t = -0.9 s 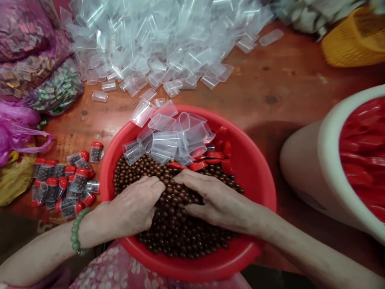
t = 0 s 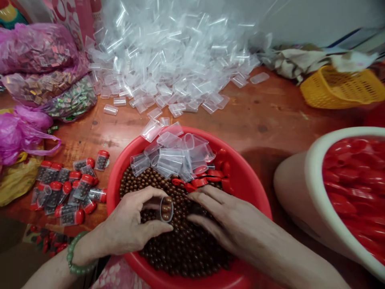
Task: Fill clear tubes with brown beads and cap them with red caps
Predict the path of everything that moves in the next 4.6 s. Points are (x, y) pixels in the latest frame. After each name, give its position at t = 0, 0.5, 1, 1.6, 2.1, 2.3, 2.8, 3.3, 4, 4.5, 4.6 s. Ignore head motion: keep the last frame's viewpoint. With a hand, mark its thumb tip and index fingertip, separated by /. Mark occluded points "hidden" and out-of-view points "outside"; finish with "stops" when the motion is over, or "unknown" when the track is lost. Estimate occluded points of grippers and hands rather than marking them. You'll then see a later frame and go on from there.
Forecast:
red flip cap: hidden hidden (185, 194) (178, 196) (187, 194) (194, 193) (184, 192) (187, 199) (169, 195) (162, 190) (161, 190)
left hand: (171, 226)/(172, 203) (170, 232)/(169, 204) (170, 236)/(167, 210) (178, 242)/(172, 207) (163, 219)/(174, 208) (164, 213)/(174, 205) (165, 216)/(176, 211) (160, 211)/(172, 208) (162, 218)/(168, 214) (162, 213)/(166, 207) (162, 211)/(167, 206)
right hand: (194, 210)/(184, 198) (189, 188)/(180, 194) (195, 192)/(195, 185) (184, 202)/(174, 196) (184, 202)/(181, 194) (191, 199)/(185, 183) (183, 198)/(182, 185) (187, 209)/(180, 202) (165, 205)/(159, 197) (142, 214)/(144, 183) (142, 214)/(142, 183)

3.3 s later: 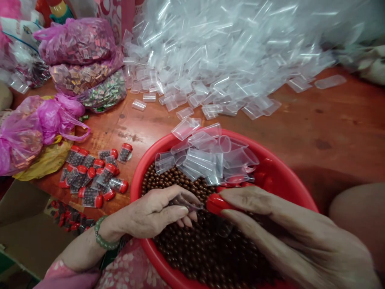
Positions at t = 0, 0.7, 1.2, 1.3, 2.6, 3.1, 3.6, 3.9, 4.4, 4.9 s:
clear plastic tube: (185, 204) (184, 206) (185, 202) (185, 202) hidden (113, 205) stops
clear plastic tube: (224, 227) (224, 227) (224, 227) (224, 227) (224, 227) (235, 224) (200, 211) (195, 206) (191, 201) (184, 196)
red flip cap: (219, 204) (199, 197) (191, 190) (190, 190) hidden hidden hidden (122, 201) stops
red flip cap: hidden hidden hidden hidden hidden hidden hidden (221, 188) (239, 199) (220, 201)
left hand: (192, 208)/(203, 209) (193, 216)/(199, 214) (194, 212)/(196, 206) (193, 210)/(197, 206) unknown
right hand: (225, 213)/(219, 204) (196, 205)/(196, 194) (167, 208)/(175, 178) (167, 208)/(173, 177) (230, 216)/(219, 201) (226, 230)/(221, 211) (235, 206)/(230, 201) (230, 191)/(221, 190) (233, 204)/(226, 190) (229, 209)/(202, 199)

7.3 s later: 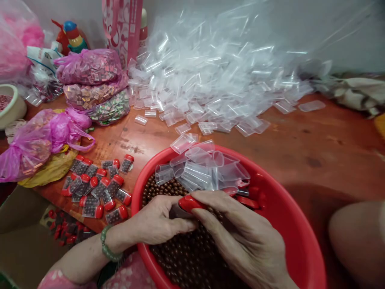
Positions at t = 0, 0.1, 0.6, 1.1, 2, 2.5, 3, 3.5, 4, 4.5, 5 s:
clear plastic tube: (179, 211) (178, 211) (186, 214) (184, 211) (156, 236) (90, 213) stops
clear plastic tube: hidden hidden hidden hidden hidden hidden (200, 217) (188, 216) (181, 210) (186, 216) (192, 222)
clear plastic tube: hidden hidden hidden hidden hidden hidden (209, 223) (224, 221) (239, 219) (229, 237) (220, 252)
red flip cap: (191, 204) (189, 205) (197, 209) (192, 203) (161, 227) (101, 213) stops
left hand: (206, 231)/(204, 229) (202, 231)/(205, 229) (199, 235)/(184, 231) (202, 222)/(184, 229) (153, 220)/(171, 249) (149, 197)/(150, 180) (193, 216)/(195, 211) (178, 221)/(185, 208) (172, 207)/(174, 205) (184, 229)/(195, 233) (193, 241)/(197, 223)
right hand: (195, 209)/(189, 202) (193, 210)/(186, 204) (196, 211)/(189, 207) (170, 235)/(182, 190) (176, 278)/(172, 217) (192, 177)/(189, 169) (203, 223)/(191, 209) (227, 234)/(202, 221) (247, 224)/(239, 216) (227, 221)/(233, 234) (201, 238)/(201, 235)

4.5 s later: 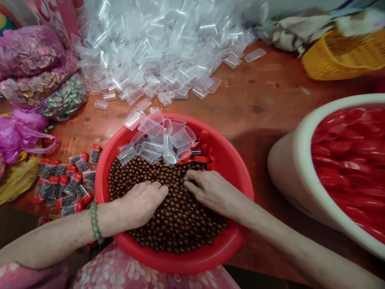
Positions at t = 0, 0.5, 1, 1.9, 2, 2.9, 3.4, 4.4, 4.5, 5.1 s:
clear plastic tube: (147, 189) (149, 193) (145, 189) (132, 194) (135, 195) (123, 187) (125, 192) (128, 195) (121, 196) (111, 206)
clear plastic tube: (186, 195) (185, 209) stops
red flip cap: hidden hidden hidden (180, 164) (176, 166) (154, 183) (146, 195) (100, 200) (94, 201) (100, 199)
left hand: (151, 200)/(163, 200) (154, 209)/(156, 192) (157, 203)/(158, 185) (148, 201)/(152, 200) (148, 201)/(153, 199) (156, 185)/(151, 182) (155, 193)/(156, 189) (156, 199)/(159, 193) (154, 199)/(157, 193) (145, 207)/(152, 204)
right hand: (186, 182)/(190, 191) (169, 203)/(171, 200) (181, 184)/(179, 188) (193, 167)/(186, 160) (190, 169)/(183, 164) (167, 179)/(169, 157) (165, 191)/(156, 172) (155, 187)/(142, 179) (149, 190)/(126, 182) (141, 189)/(129, 186)

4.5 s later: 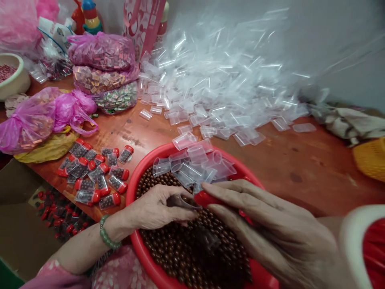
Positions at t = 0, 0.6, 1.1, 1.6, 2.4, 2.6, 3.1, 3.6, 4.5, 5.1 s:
clear plastic tube: (182, 202) (184, 207) (183, 205) (186, 207) (188, 212) (185, 204) (170, 219) (138, 203) (90, 179) (90, 179)
clear plastic tube: (208, 241) (208, 241) (208, 241) (208, 241) (208, 241) (208, 241) (208, 241) (208, 241) (187, 204) (192, 205)
red flip cap: (206, 198) (191, 196) (191, 197) (192, 199) (197, 206) (192, 197) (174, 207) (140, 192) (88, 170) (88, 170)
red flip cap: hidden hidden hidden hidden hidden hidden hidden hidden (255, 217) (238, 219)
left hand: (207, 220)/(203, 215) (212, 224)/(194, 223) (213, 222)/(194, 227) (222, 227)/(195, 226) (203, 233)/(193, 228) (209, 217)/(189, 227) (178, 193)/(186, 194) unknown
right hand: (214, 209)/(200, 193) (194, 204)/(186, 196) (175, 214)/(183, 182) (177, 217)/(183, 184) (191, 211)/(187, 200) (170, 219)/(186, 182) (177, 217)/(182, 190) (233, 230)/(220, 215) (255, 231)/(238, 222) (235, 222)/(228, 211)

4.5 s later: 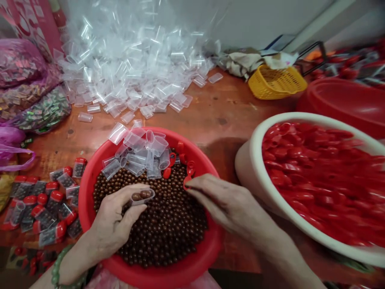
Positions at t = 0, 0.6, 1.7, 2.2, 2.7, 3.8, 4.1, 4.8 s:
clear plastic tube: (141, 197) (142, 197) (140, 196) (139, 194) (136, 194) (126, 190) (125, 187) (133, 197)
red flip cap: (188, 182) (172, 194) (127, 190) (132, 188) (135, 190) (137, 196) (132, 195) (119, 196)
left hand: (147, 206)/(156, 198) (139, 207)/(146, 210) (136, 208)/(138, 210) (135, 205)/(136, 208) (133, 202)/(135, 205) (134, 198)/(124, 193) (133, 197)/(125, 193) (140, 211)/(142, 203)
right hand: (190, 194)/(179, 193) (171, 197)/(164, 191) (147, 196)/(122, 194) (147, 195)/(127, 192) (151, 195)/(140, 193) (138, 201)/(128, 179) (137, 201)/(119, 178) (126, 197)/(104, 182)

